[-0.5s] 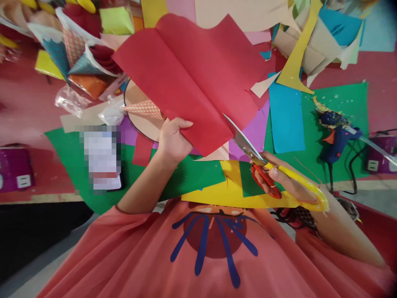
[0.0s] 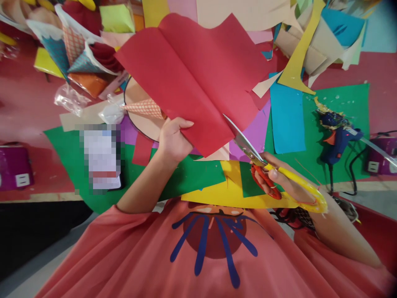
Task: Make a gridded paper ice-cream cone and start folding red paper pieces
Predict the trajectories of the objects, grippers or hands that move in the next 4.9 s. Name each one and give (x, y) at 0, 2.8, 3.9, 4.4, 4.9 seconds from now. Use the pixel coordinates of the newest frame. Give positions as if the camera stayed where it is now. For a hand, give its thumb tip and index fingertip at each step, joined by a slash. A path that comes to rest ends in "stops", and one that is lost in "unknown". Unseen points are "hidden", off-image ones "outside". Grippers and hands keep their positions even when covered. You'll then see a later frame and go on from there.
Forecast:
large red paper sheet: (200, 79) (210, 90) (220, 99) (221, 103) (222, 105)
left hand: (189, 122)/(186, 97) (189, 117)/(190, 108) (200, 124)/(201, 115) (202, 126)/(205, 117) (202, 127)/(205, 112)
right hand: (265, 172)/(258, 175) (268, 181)/(254, 169) (281, 183)/(254, 170) unknown

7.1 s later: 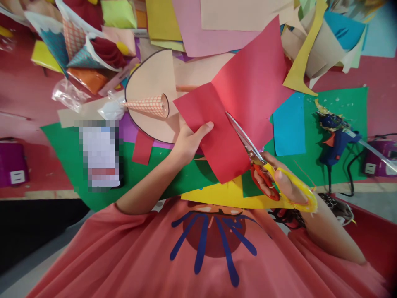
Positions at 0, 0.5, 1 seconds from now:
right hand: (276, 171)/(255, 167) (275, 173)/(259, 171) (265, 171)/(256, 169)

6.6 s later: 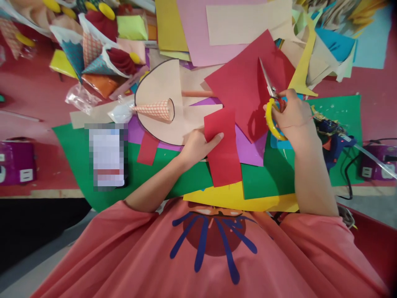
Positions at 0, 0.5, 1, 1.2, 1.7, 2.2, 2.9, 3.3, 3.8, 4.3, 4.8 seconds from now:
scissors with yellow and red handles: (274, 98) (274, 85) stops
red paper strip: (223, 147) (221, 136) (233, 127) (240, 129) (251, 140) (238, 123) (228, 148) (231, 151) (230, 150) (232, 153) (232, 154)
left hand: (222, 133)/(218, 135) (214, 120)/(215, 121) (206, 122)/(203, 101) (210, 132)/(212, 133) (224, 141)/(226, 135) (229, 133)/(224, 127) (223, 121)/(218, 121) unknown
right hand: (264, 105)/(273, 99) (241, 141)/(240, 129) (256, 133)/(254, 121) (263, 124)/(258, 115) (223, 144)/(229, 145) (228, 141)/(232, 145) (233, 143)/(229, 131) (223, 143)/(230, 143) (223, 139)/(231, 142) (223, 141)/(235, 146) (223, 139)/(233, 145)

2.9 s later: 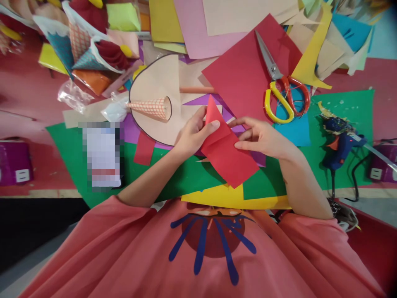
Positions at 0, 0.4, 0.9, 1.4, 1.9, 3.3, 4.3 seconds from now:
red paper strip: (227, 149) (230, 152) (229, 151) (231, 154) (231, 155) stops
right hand: (232, 143)/(229, 130) (222, 143)/(230, 143) (221, 139)/(231, 142) (221, 142)/(235, 146) stops

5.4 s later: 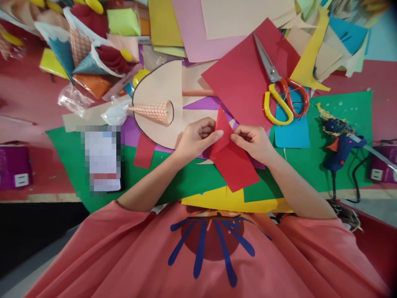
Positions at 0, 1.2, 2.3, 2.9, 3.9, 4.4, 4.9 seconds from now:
left hand: (229, 131)/(217, 132) (225, 131)/(215, 133) (218, 130)/(221, 129) (221, 130)/(228, 114) (224, 133)/(227, 110) (222, 128)/(228, 125) (223, 129)/(230, 122)
right hand: (227, 136)/(237, 144) (226, 140)/(234, 144) (232, 137)/(240, 142) (233, 138)/(239, 143) (232, 140)/(239, 144) (237, 132)/(246, 139) (238, 131)/(246, 138)

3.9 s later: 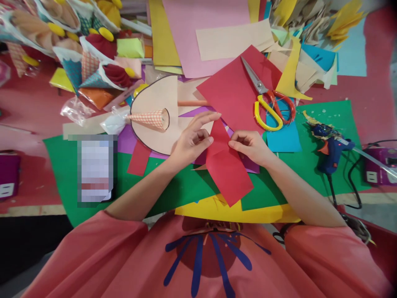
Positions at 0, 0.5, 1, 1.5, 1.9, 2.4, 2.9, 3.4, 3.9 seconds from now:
red paper strip: (227, 164) (226, 154) (226, 155) (236, 168) (238, 165) (225, 156) (220, 151) (220, 151) (221, 161)
beige rounded paper with black outline: (161, 112) (161, 112) (161, 112) (161, 112) (161, 112) (151, 109) stops
orange gridded paper cone: (152, 118) (152, 118) (152, 118) (152, 118) (152, 118) (141, 117) stops
left hand: (217, 137)/(219, 115) (215, 133)/(221, 131) (216, 134)/(223, 127) (224, 153)/(236, 137) (226, 163)/(238, 131) (216, 139)/(216, 129) (216, 132)/(212, 131) (215, 133)/(212, 132) (221, 142)/(218, 142)
right hand: (225, 144)/(233, 149) (229, 136)/(238, 143) (230, 134)/(239, 142) (228, 143)/(230, 144) (228, 140)/(229, 141) (235, 130)/(240, 139) (229, 135)/(239, 142) (228, 133)/(237, 143) (232, 133)/(232, 135)

